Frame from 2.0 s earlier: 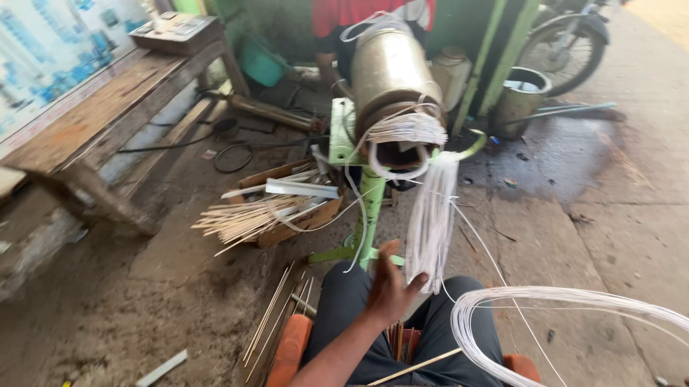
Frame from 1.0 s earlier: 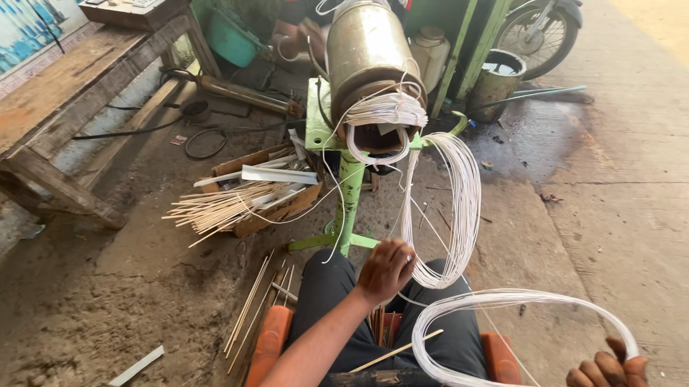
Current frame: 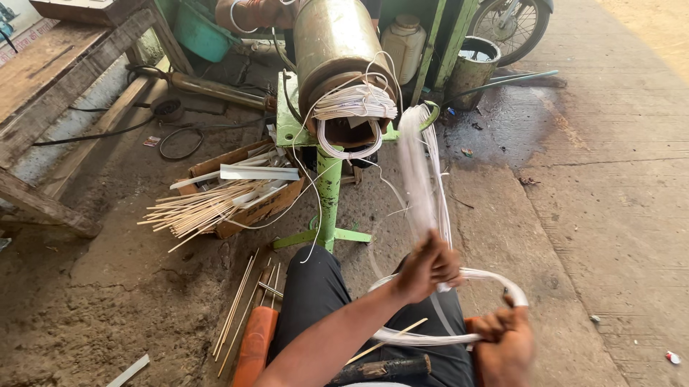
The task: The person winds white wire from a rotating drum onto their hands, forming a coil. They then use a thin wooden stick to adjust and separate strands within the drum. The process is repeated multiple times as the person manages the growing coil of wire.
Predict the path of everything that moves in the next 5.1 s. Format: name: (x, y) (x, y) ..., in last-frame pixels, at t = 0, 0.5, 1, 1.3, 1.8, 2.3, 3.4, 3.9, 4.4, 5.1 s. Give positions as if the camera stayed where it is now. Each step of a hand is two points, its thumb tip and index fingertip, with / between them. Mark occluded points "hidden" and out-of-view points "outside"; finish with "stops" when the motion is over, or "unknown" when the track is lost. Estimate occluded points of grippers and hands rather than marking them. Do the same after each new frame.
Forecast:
white wire coil: (447, 307) (470, 338) (444, 324) (451, 315) (415, 347) (404, 346) (385, 336) (379, 307) (381, 334) (386, 311)
white wire coil: (425, 193) (421, 190) (383, 192) stops
left hand: (429, 237)/(431, 267) (443, 264)/(418, 232) (399, 340)/(412, 349) (346, 327)/(363, 322) (376, 386)/(384, 378) (401, 366)/(396, 371) (346, 314)/(347, 354) (351, 312)/(350, 294) (348, 370)/(375, 364) (366, 307)/(401, 257)
right hand: (527, 307)/(507, 300) (586, 359)/(554, 340) (597, 345)/(563, 326) (566, 341)/(547, 331) (456, 316)/(460, 290) (367, 319)/(370, 319) (410, 319)/(402, 289) (409, 306)/(409, 267) (400, 306)/(395, 282) (411, 269)/(412, 259)

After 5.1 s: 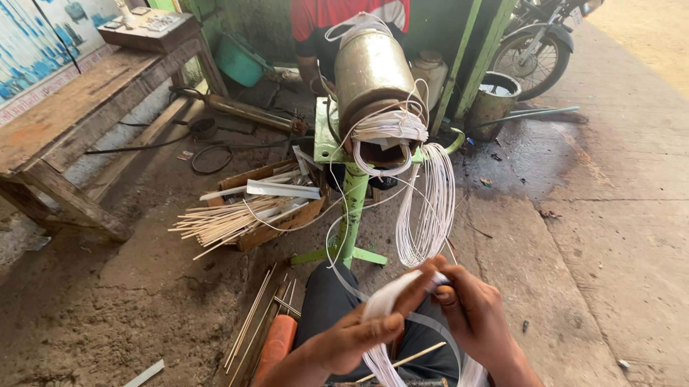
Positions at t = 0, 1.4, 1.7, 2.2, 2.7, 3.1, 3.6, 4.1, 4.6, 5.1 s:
white wire coil: (415, 328) (421, 306) (409, 309) (403, 310) (396, 345) (371, 339) (380, 338) (386, 319) (397, 325) (409, 320)
left hand: (401, 317)/(431, 275) (367, 281)/(380, 229) (351, 262)/(385, 225) (353, 287)/(380, 247) (369, 328)/(405, 295) (331, 314)/(373, 321) (340, 295)/(392, 284) (366, 269)/(404, 239) (372, 267)/(413, 284) (376, 255)/(409, 223)
right hand: (437, 289)/(438, 280) (458, 376)/(479, 327) (418, 370)/(416, 342) (435, 379)/(438, 372) (462, 335)/(444, 286) (440, 296)/(441, 290) (452, 282)/(448, 281) (439, 282)/(434, 264) (489, 278)/(481, 268) (436, 291)/(440, 257)

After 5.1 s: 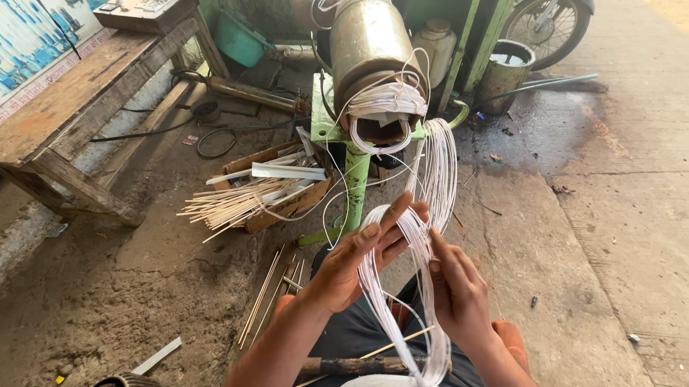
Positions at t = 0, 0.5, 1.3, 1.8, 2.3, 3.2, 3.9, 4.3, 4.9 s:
white wire coil: (405, 292) (403, 284) (398, 292) (404, 311) (409, 303) (402, 256) (406, 262) (411, 249) (413, 230)
left hand: (370, 228)/(405, 195) (363, 211)/(404, 192) (350, 234)/(379, 274) (367, 293)/(402, 294) (380, 281)/(396, 255) (375, 189)/(406, 163) (371, 158)/(410, 151) (378, 156)/(414, 151) (382, 139)/(415, 154)
right hand: (434, 264)/(438, 229) (427, 263)/(434, 229) (420, 254)/(415, 235) (416, 263)/(410, 249) (416, 238)/(416, 246) (390, 305)/(443, 216) (401, 268)/(426, 219) (427, 230)/(430, 193) (442, 205)/(432, 162)

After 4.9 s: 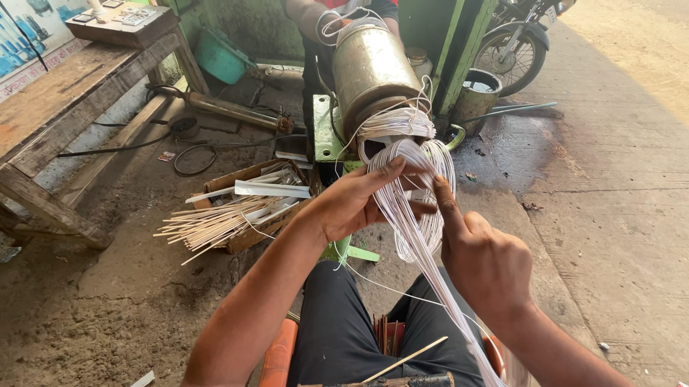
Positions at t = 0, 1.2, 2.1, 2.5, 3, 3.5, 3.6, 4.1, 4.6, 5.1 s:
white wire coil: (425, 247) (422, 268) (444, 267) (426, 251) (430, 253) (428, 245) (426, 234) (430, 244) (419, 223) (409, 226)
left hand: (397, 158)/(425, 172) (373, 178)/(375, 167) (383, 178)/(390, 148) (371, 170)/(387, 147) (375, 177)/(370, 164) (366, 163)/(363, 161) (362, 161)/(356, 164) (363, 199)/(369, 179) (356, 171)/(345, 175) (370, 139)/(319, 121)
right hand: (450, 222)/(442, 180) (424, 169)/(422, 123) (430, 169)/(427, 118) (422, 165)/(420, 140) (416, 169)/(416, 131) (433, 164)/(425, 121) (424, 151)/(420, 135) (424, 186)/(418, 132) (426, 157)/(422, 130) (422, 172)/(416, 119)

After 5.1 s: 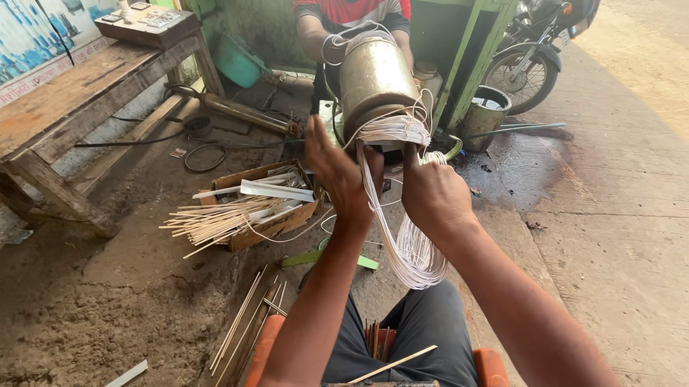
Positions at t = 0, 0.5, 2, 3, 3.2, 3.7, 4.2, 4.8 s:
white wire coil: (404, 231) (402, 231) (402, 175) (408, 223) (408, 207) (399, 204) (396, 204) (401, 198)
left hand: (371, 145)/(324, 125) (375, 143)/(351, 106) (378, 166)/(366, 169) (404, 190)/(370, 181) (381, 180)/(366, 184) (371, 166)/(361, 164) (379, 180)/(364, 178) (385, 184)/(365, 173)
right hand: (419, 180)/(416, 130) (421, 183)/(417, 137) (372, 200)/(372, 177) (419, 222)/(413, 199) (425, 188)/(415, 168) (418, 173)/(405, 154) (426, 196)/(428, 182) (405, 207)/(414, 181)

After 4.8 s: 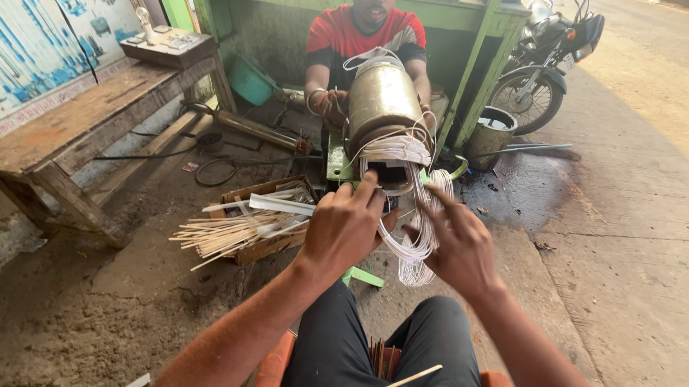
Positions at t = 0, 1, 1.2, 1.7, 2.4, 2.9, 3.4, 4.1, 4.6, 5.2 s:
white wire coil: (405, 220) (402, 211) (403, 210) (397, 201) (394, 188) (390, 185) (374, 191) (311, 172) hidden hidden
metal motor stator drum: (385, 116) (385, 116) (385, 116) (385, 116) (385, 116) (385, 116) (385, 116) (382, 134) (405, 128) (384, 116)
left hand: (389, 206)/(371, 195) (370, 192)/(370, 182) (373, 206)/(374, 196) (368, 199)/(368, 194) (399, 234)/(397, 210) (388, 213)/(386, 200) (432, 205)/(412, 201) (301, 172)/(302, 169) (401, 123)/(400, 109) (478, 146)/(437, 150)
right hand: (409, 229)/(418, 204) (412, 203)/(411, 178) (417, 229)/(413, 199) (424, 198)/(405, 180) (405, 227)/(407, 193) (406, 215)/(410, 192) (462, 258)/(477, 227) (478, 352)/(488, 339) (472, 302)/(478, 284) (394, 201)/(396, 187)

